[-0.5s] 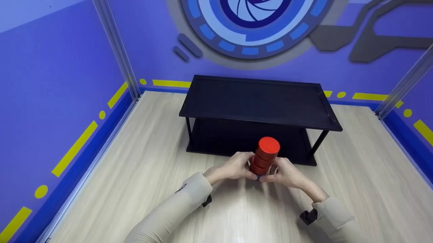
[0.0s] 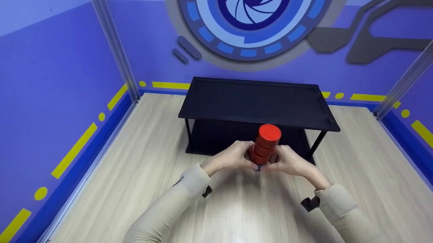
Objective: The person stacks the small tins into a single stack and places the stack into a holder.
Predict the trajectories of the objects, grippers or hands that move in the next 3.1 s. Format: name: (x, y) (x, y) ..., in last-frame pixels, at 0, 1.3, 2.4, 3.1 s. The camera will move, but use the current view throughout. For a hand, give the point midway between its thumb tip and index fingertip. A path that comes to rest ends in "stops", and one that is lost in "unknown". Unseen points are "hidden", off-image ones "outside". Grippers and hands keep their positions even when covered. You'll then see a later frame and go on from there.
stack of small red and blue tins: (265, 146) (268, 114) (272, 93) (271, 88)
left hand: (260, 163) (262, 137) (264, 115) (263, 109)
right hand: (264, 167) (266, 139) (267, 118) (266, 113)

